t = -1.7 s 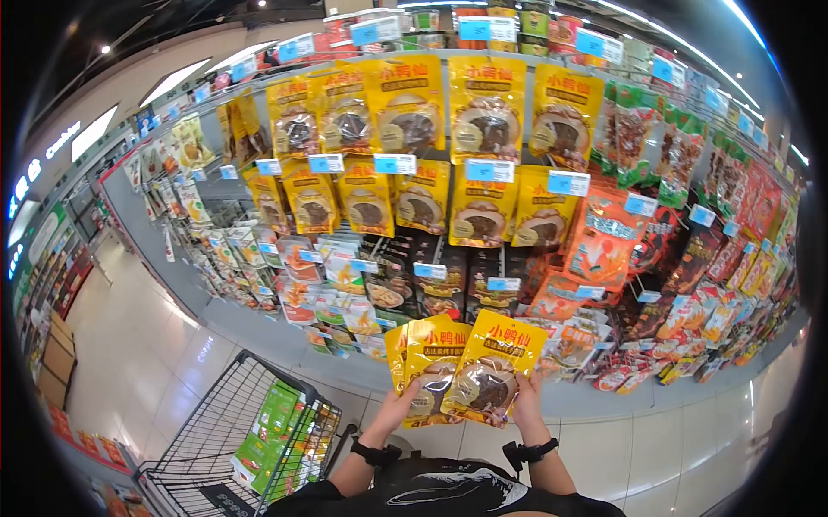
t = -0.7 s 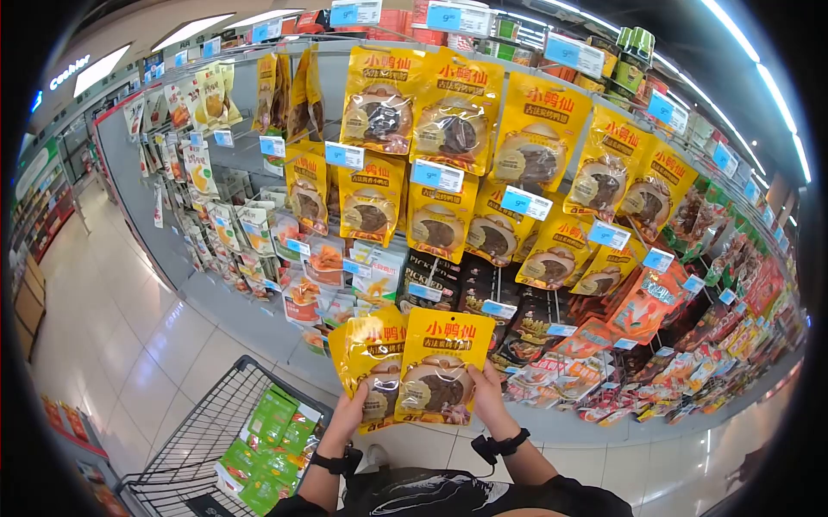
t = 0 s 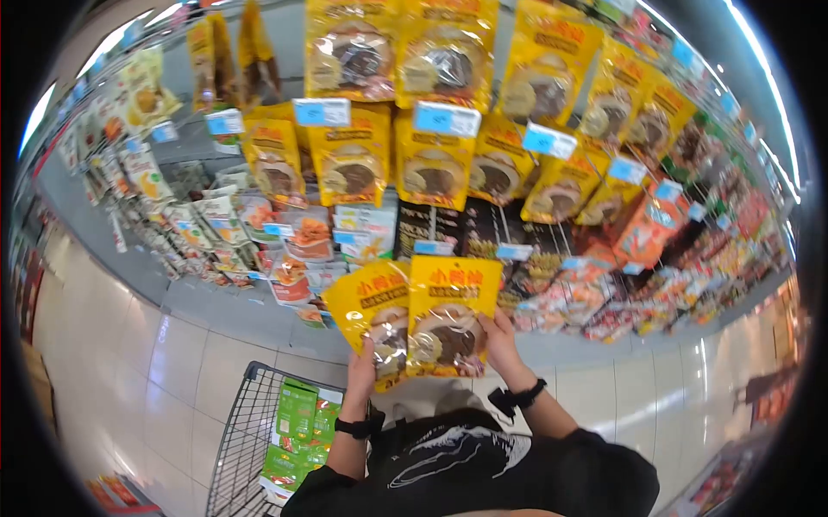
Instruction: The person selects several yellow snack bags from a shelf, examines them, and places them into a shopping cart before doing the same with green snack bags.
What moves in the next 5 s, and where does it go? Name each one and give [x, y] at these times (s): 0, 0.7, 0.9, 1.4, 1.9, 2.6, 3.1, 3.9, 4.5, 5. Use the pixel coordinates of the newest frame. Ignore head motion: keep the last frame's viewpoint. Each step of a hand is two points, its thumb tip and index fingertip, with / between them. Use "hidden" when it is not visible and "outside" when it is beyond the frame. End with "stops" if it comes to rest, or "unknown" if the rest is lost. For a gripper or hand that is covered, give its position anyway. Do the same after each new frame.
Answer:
yellow duck snack bag: [450, 317] [470, 291] [495, 252] [516, 209] [516, 210] [506, 171] [526, 159] stops
yellow duck snack bag: [376, 321] [380, 317] [375, 318] [362, 319] [363, 320] [360, 324] [436, 303] [521, 238] [510, 212] [510, 213]
yellow duck snack bag: hidden hidden hidden hidden hidden hidden [381, 262] [422, 271] [383, 289] [377, 294]
right hand: [481, 316]/[476, 303] [492, 296]/[486, 284] [520, 255]/[514, 244] [547, 215]/[539, 210] [547, 212]/[539, 204] [533, 194]/[528, 194] [465, 301]/[454, 295] [546, 232]/[540, 227] [544, 205]/[533, 203] [545, 201]/[535, 197]

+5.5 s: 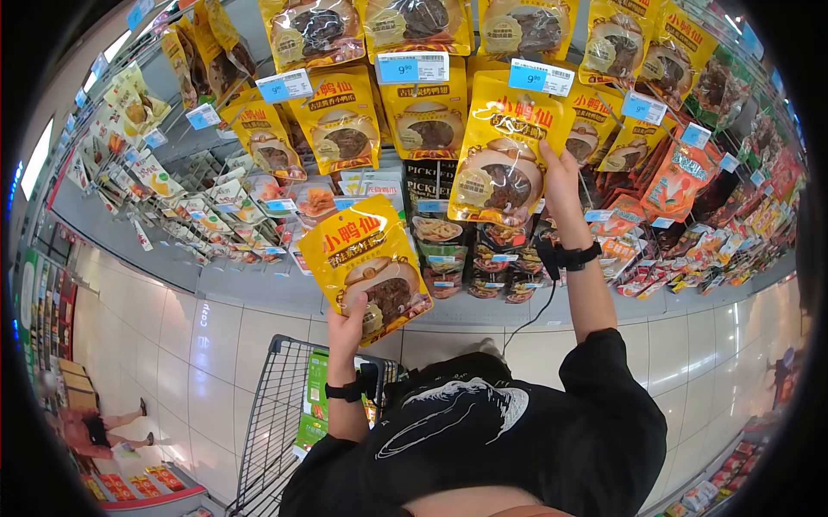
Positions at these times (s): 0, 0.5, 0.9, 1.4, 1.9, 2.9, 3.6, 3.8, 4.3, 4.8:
yellow duck snack bag: [508, 155] [510, 120] [509, 116] [505, 122] [508, 120] [488, 77] [488, 77] [488, 77] hidden hidden
yellow duck snack bag: [367, 268] [388, 267] [403, 269] [399, 272] [400, 260] [502, 152] [506, 144] [506, 146] [510, 119] [504, 124]
left hand: [363, 294]/[365, 285] [383, 294]/[386, 286] [397, 297]/[400, 289] [396, 300]/[396, 289] [395, 287]/[395, 276] [477, 163]/[478, 163] [481, 152]/[476, 148] [480, 149]/[476, 143] [470, 150]/[462, 138] [384, 286]/[390, 281]
right hand: [545, 142]/[535, 138] [537, 112]/[532, 114] [520, 148]/[537, 137] [503, 153]/[514, 154] [512, 151]/[521, 148] [549, 127]/[555, 108] [551, 123]/[558, 109] [549, 124]/[556, 109] [542, 100]/[551, 90] [530, 279]/[532, 267]

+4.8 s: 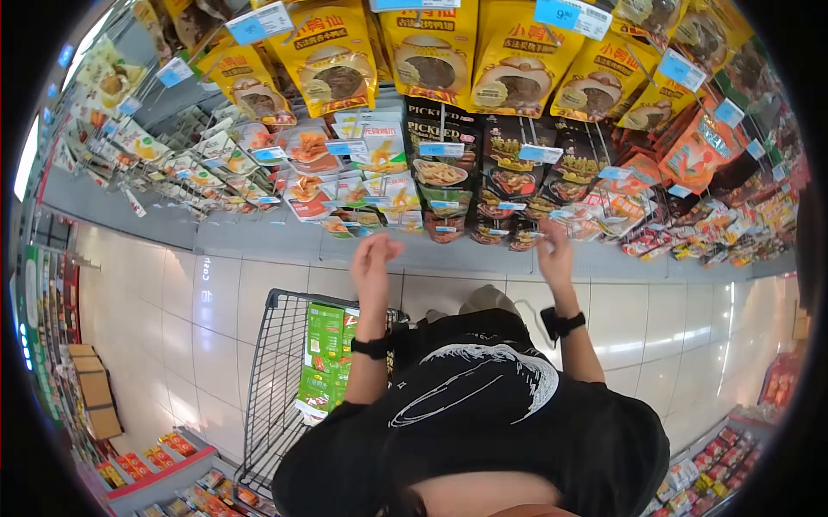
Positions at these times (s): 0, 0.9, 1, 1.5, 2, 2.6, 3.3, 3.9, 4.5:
black wire shopping cart: [298, 372] [298, 372] [298, 372] [298, 372] [343, 503] [311, 515] [299, 477] [277, 436] [242, 384]
left hand: [382, 239]/[389, 234] [417, 363]/[420, 357] [423, 379]/[425, 373] [422, 413]/[420, 410] [382, 453]/[379, 454] [380, 458]/[374, 460] [366, 450]/[359, 449] [341, 399]/[335, 405] [307, 371]/[301, 382]
right hand: [541, 235]/[544, 222] [546, 309]/[542, 303] [552, 317]/[548, 311] [535, 346]/[531, 340] [452, 428]/[447, 421] [433, 455]/[429, 445] [464, 388]/[460, 381] [457, 325]/[453, 319] [508, 202]/[507, 202]

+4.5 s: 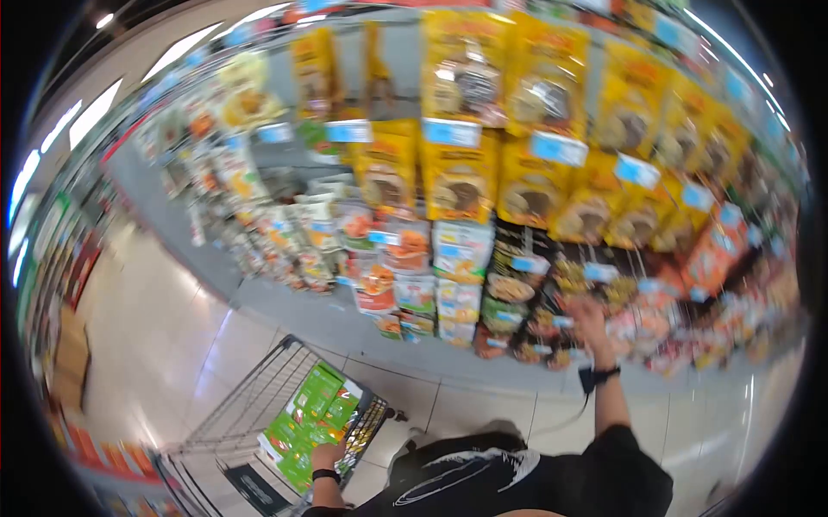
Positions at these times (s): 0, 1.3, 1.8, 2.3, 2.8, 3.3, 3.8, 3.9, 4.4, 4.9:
yellow duck snack bag: hidden [626, 177] [605, 194] [603, 205] [610, 249] [474, 285] [359, 246] [356, 213] [319, 148] [299, 50]
yellow duck snack bag: hidden hidden [596, 241] [574, 289] [546, 296] [425, 294] [349, 245] [337, 228] [283, 150] [253, 170]
yellow duck snack bag: [586, 200] [577, 222] [540, 240] [522, 299] [495, 309] [381, 324] [318, 284] [295, 253] [241, 185] [249, 200]
black wire shopping cart: [278, 433] [274, 409] stops
left hand: [346, 443]/[333, 452] [574, 203]/[573, 199] [543, 229]/[538, 218] [513, 292]/[511, 282] [484, 303]/[481, 293] [356, 325]/[353, 313] [272, 277]/[268, 273] [249, 247]/[245, 243] [210, 174]/[210, 162] [217, 180]/[219, 167]
right hand: [573, 310]/[572, 310] [611, 225]/[607, 219] [612, 208]/[616, 198] [605, 204]/[600, 204] [607, 263]/[597, 265] [487, 299]/[482, 309] [390, 266]/[386, 265] [388, 241]/[383, 237] [361, 166]/[362, 156] [327, 62]/[337, 51]

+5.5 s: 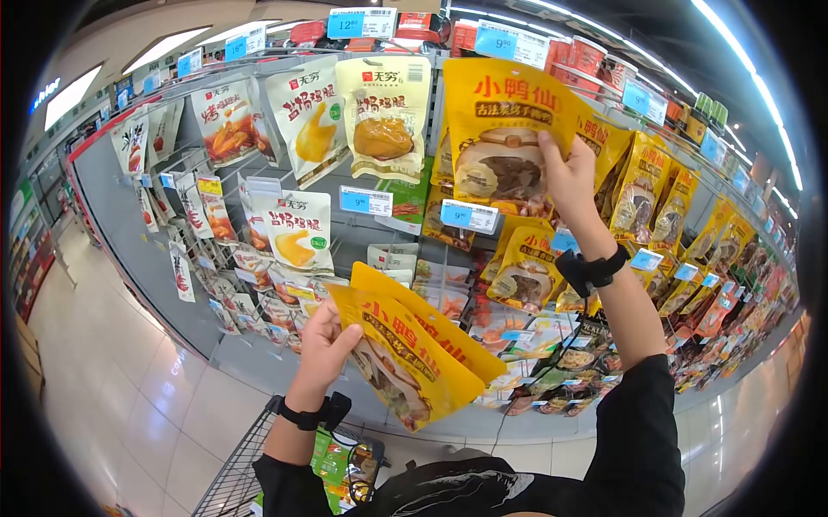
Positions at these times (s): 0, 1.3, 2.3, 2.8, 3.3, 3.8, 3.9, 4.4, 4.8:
yellow duck snack bag: [510, 140] [485, 154] [469, 126] [469, 126] [469, 126] [469, 126] [469, 126] hidden hidden
yellow duck snack bag: [446, 333] [438, 340] [502, 216] [551, 249] [548, 144] [521, 152] [511, 151] [493, 148] [488, 148]
yellow duck snack bag: [402, 357] [389, 363] [435, 288] [464, 273] [419, 266] [395, 288] [395, 287] [387, 293] [409, 262]
left hand: [359, 325]/[358, 303] [348, 338]/[345, 311] [382, 280]/[384, 273] [415, 272]/[420, 255] [373, 290]/[374, 266] [349, 315]/[349, 291] [346, 316]/[345, 291] [339, 319]/[338, 295] unknown
right hand: [546, 136]/[540, 127] [519, 120]/[506, 122] [526, 213]/[497, 216] [566, 221]/[522, 222] [618, 121]/[602, 111] [574, 128]/[559, 126] [565, 123]/[548, 122] [540, 107]/[524, 104] [532, 103]/[515, 102]

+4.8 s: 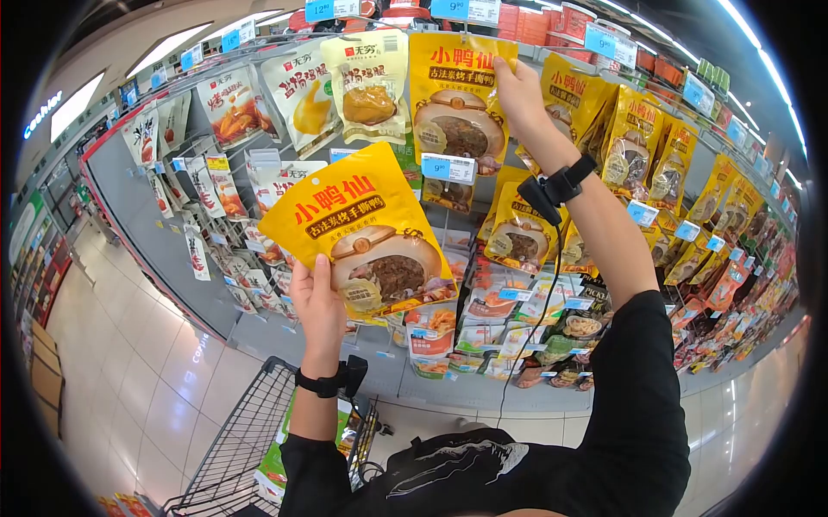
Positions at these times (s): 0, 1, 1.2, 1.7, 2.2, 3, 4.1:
yellow duck snack bag: [380, 204] [436, 102] [463, 88] [457, 99] [459, 101] [458, 98] hidden
right hand: [496, 57]/[482, 60] [502, 62]/[487, 62] [504, 66]/[498, 59] [494, 63]/[484, 82] [494, 66]/[481, 86] [482, 80]/[487, 83] [452, 276]/[435, 254]

